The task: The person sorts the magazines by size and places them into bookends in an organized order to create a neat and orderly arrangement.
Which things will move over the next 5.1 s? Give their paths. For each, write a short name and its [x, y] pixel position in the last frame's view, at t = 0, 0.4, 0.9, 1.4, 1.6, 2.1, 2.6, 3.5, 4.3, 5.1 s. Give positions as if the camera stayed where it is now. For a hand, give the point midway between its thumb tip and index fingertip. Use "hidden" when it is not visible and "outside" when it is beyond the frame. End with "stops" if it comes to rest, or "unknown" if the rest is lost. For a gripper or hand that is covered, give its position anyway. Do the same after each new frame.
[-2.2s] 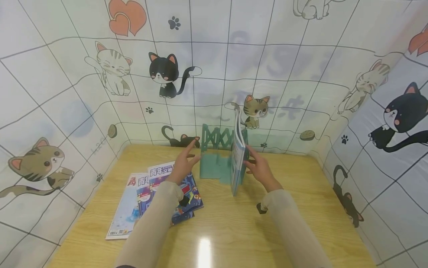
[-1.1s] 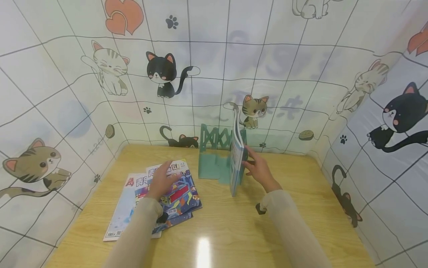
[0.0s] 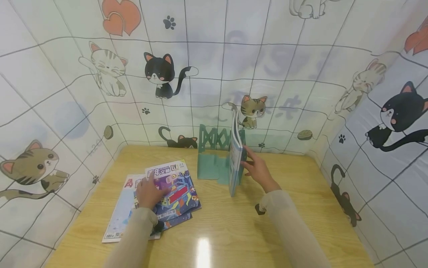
purple illustrated magazine: [173, 191] [173, 191] [174, 192] [177, 194] [176, 194] [173, 187] [171, 181] [183, 173] [184, 173] [187, 164]
left hand: [163, 180] [162, 179] [160, 183] [157, 185] [157, 184] [154, 178] [152, 173] [166, 167] [168, 167] [170, 161]

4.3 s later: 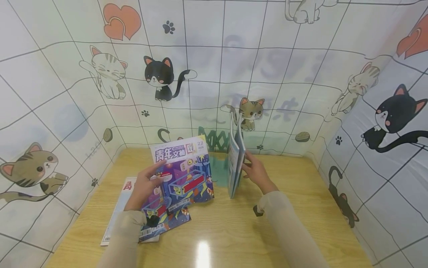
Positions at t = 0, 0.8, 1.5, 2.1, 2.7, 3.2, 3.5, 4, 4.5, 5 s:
purple illustrated magazine: [183, 174] [186, 165] [188, 159] [192, 154] [196, 152] stops
left hand: [167, 169] [169, 163] [177, 160] [184, 159] [189, 155] [193, 154] [195, 156] stops

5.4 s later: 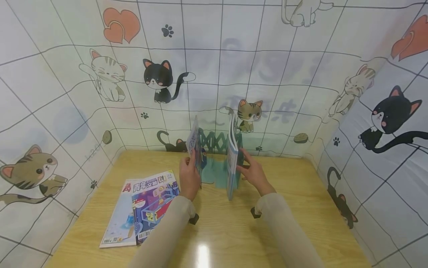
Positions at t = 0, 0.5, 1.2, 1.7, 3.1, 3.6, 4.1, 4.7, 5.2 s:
left hand: [196, 158] [197, 160] [193, 169] [163, 173] [145, 192] [144, 193] [144, 192] [142, 188] [140, 186]

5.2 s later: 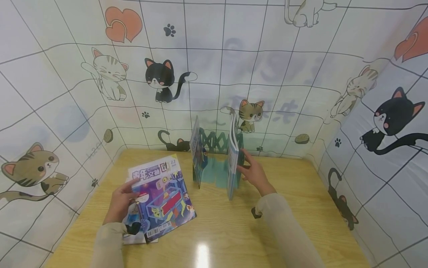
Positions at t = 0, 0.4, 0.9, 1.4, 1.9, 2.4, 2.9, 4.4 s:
purple illustrated magazine: [163, 198] [164, 197] [170, 193] [182, 187] [189, 175] [191, 169] [193, 163] [200, 156]
left hand: [141, 186] [144, 184] [151, 180] [162, 176] [170, 173] [177, 171] [183, 168] [197, 161]

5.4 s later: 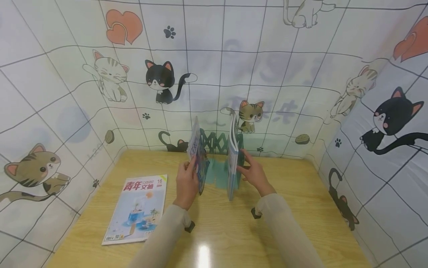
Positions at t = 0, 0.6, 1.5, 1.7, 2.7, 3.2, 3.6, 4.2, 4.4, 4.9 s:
white and light blue magazine with red title: [137, 209] [137, 209] [137, 209] [137, 209] [137, 209] [137, 209] [137, 209] [149, 206] [149, 206] [150, 209]
left hand: [197, 163] [198, 160] [198, 162] [198, 163] [183, 171] [170, 176] [159, 180] [142, 190] [140, 192] [130, 196]

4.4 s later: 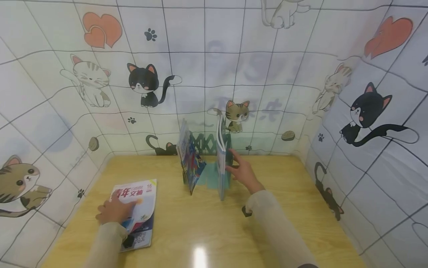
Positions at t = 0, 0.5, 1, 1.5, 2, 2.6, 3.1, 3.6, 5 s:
white and light blue magazine with red title: [134, 211] [136, 214] [135, 217] [139, 215] [140, 215] [141, 200] [152, 191] [163, 183] [175, 168]
left hand: [128, 198] [118, 203] [123, 207] [123, 207] [122, 203] [120, 190] [134, 184] [145, 181] [168, 177]

